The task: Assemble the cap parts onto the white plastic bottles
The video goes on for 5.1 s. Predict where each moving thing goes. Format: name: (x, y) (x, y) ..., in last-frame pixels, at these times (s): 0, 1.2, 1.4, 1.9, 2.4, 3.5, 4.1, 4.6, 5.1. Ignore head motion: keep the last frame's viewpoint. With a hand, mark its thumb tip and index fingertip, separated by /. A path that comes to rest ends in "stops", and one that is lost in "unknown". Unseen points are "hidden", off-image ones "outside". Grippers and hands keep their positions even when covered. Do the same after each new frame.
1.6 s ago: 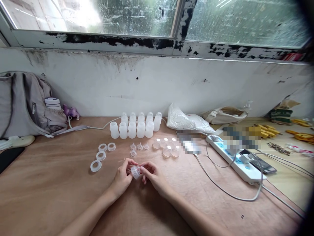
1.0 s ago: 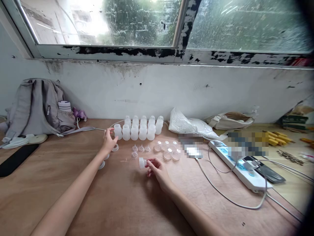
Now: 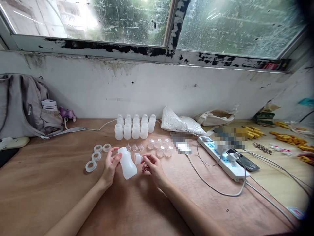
white plastic bottle: (127, 163) (128, 165) (128, 166) (127, 166) (128, 167) (127, 168) (131, 169) (133, 183) (140, 184)
screw ring with clear nipple fitted: (139, 159) (139, 160) (139, 161) (139, 161) (140, 163) (139, 164) (141, 163) (144, 167) (147, 171)
left hand: (121, 154)/(119, 149) (130, 173)/(131, 160) (130, 173)/(131, 160) (130, 173)/(131, 160) (131, 175)/(133, 161) (131, 176)/(132, 162) (136, 176)/(136, 167) (140, 183)/(145, 184) (146, 196)/(146, 182)
right hand: (145, 157)/(144, 158) (145, 156)/(145, 159) (145, 156)/(145, 159) (145, 157)/(145, 161) (145, 157)/(149, 166) (144, 158)/(149, 166) (140, 164)/(138, 158) (141, 168)/(136, 162) (139, 167)/(140, 171)

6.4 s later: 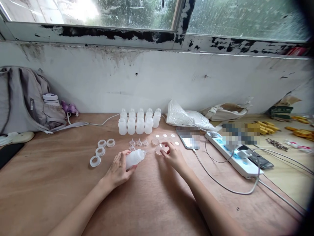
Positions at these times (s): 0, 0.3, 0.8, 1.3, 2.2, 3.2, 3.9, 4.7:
white plastic bottle: (132, 159) (131, 157) (131, 159) (130, 159) (130, 161) (136, 164) (111, 130) (112, 126)
screw ring with clear nipple fitted: (141, 155) (139, 154) (141, 156) (141, 156) (141, 158) (146, 159) (117, 136) (110, 119)
clear dome cap: (160, 150) (156, 144) (148, 154) (147, 155) (146, 158) (151, 158) (119, 137) (110, 116)
left hand: (134, 165)/(131, 153) (132, 163)/(130, 152) (131, 164)/(132, 153) (131, 165)/(132, 153) (130, 167)/(133, 155) (138, 169)/(137, 157) (118, 136)/(113, 130) (116, 131)/(110, 123)
right hand: (161, 150)/(161, 145) (161, 146)/(160, 139) (151, 154)/(150, 149) (150, 157)/(149, 150) (149, 162)/(146, 153) (152, 159)/(149, 150) (152, 152)/(147, 151) (148, 154)/(145, 154)

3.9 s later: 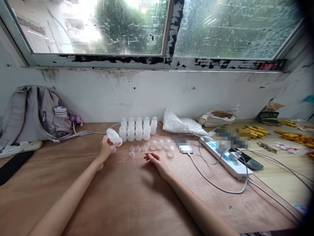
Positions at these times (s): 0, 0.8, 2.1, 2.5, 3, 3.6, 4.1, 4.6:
screw ring with clear nipple fitted: (119, 142) (112, 127) stops
clear dome cap: (120, 143) (112, 124) stops
white screw ring: (100, 167) (100, 167) (121, 160) (135, 157) (137, 164) stops
clear silicone nipple: (132, 154) (132, 154) (134, 154) (146, 156) (140, 163) stops
left hand: (120, 142)/(115, 137) (117, 138)/(112, 131) (121, 155)/(124, 154) (136, 155)/(136, 153) (141, 168)/(139, 160) (141, 169)/(139, 160) (142, 173)/(139, 163) (140, 169)/(139, 160)
right hand: (149, 155)/(145, 154) (146, 157)/(144, 158) (136, 156)/(137, 153) (145, 158)/(144, 154) (141, 167)/(140, 159) (143, 164)/(142, 158) (140, 164)/(140, 161) (140, 162)/(140, 163)

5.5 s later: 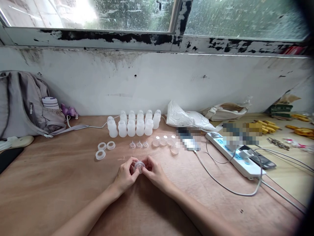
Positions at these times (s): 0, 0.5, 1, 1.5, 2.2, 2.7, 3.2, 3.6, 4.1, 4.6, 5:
left hand: (139, 169)/(140, 164) (140, 166)/(139, 169) (139, 167)/(140, 167) (137, 166)/(140, 161) (138, 167)/(141, 162) (137, 169)/(140, 164) (138, 166)/(139, 164) (138, 168)/(139, 168) (138, 165)/(138, 165) (137, 166)/(136, 164) (135, 162)/(137, 161)

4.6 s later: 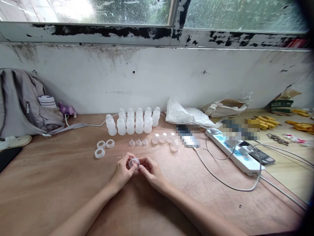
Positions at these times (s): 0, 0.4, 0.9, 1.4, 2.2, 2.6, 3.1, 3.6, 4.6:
white screw ring: (134, 164) (136, 161) (138, 163) (137, 161) (136, 162) (141, 161) (140, 163) (140, 159) (145, 152)
clear silicone nipple: (134, 163) (137, 160) (138, 162) (139, 161) (139, 162) (144, 161) (143, 163) (143, 159) (148, 152)
white plastic bottle: (121, 127) (121, 127) (121, 127) (121, 127) (121, 127) (121, 127) (121, 128) (123, 143) (131, 159)
left hand: (136, 163)/(136, 161) (135, 159)/(137, 158) (136, 160)/(139, 155) (135, 160)/(138, 157) (137, 161)/(136, 159) (132, 155)/(133, 152) (123, 125)/(120, 121) (124, 138)/(123, 138) (134, 165)/(132, 152)
right hand: (139, 166)/(137, 163) (141, 164)/(137, 159) (141, 161)/(139, 159) (143, 157)/(142, 152) (142, 159)/(143, 161) (146, 153)/(147, 161) (143, 155)/(147, 162) (145, 154)/(147, 159) (152, 149)/(152, 150)

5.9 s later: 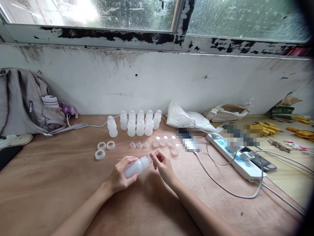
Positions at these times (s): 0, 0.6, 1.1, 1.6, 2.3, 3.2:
white plastic bottle: (134, 168) (136, 170) (137, 169) (136, 169) (137, 169) (139, 181)
left hand: (136, 173)/(138, 160) (136, 174)/(140, 161) (138, 173)/(140, 160) (139, 173)/(139, 159) (143, 175)/(142, 166) (139, 168)/(151, 180)
right hand: (151, 154)/(155, 161) (152, 153)/(155, 161) (145, 160)/(144, 159) (144, 163)/(144, 158) (145, 160)/(145, 158) (148, 162)/(143, 157)

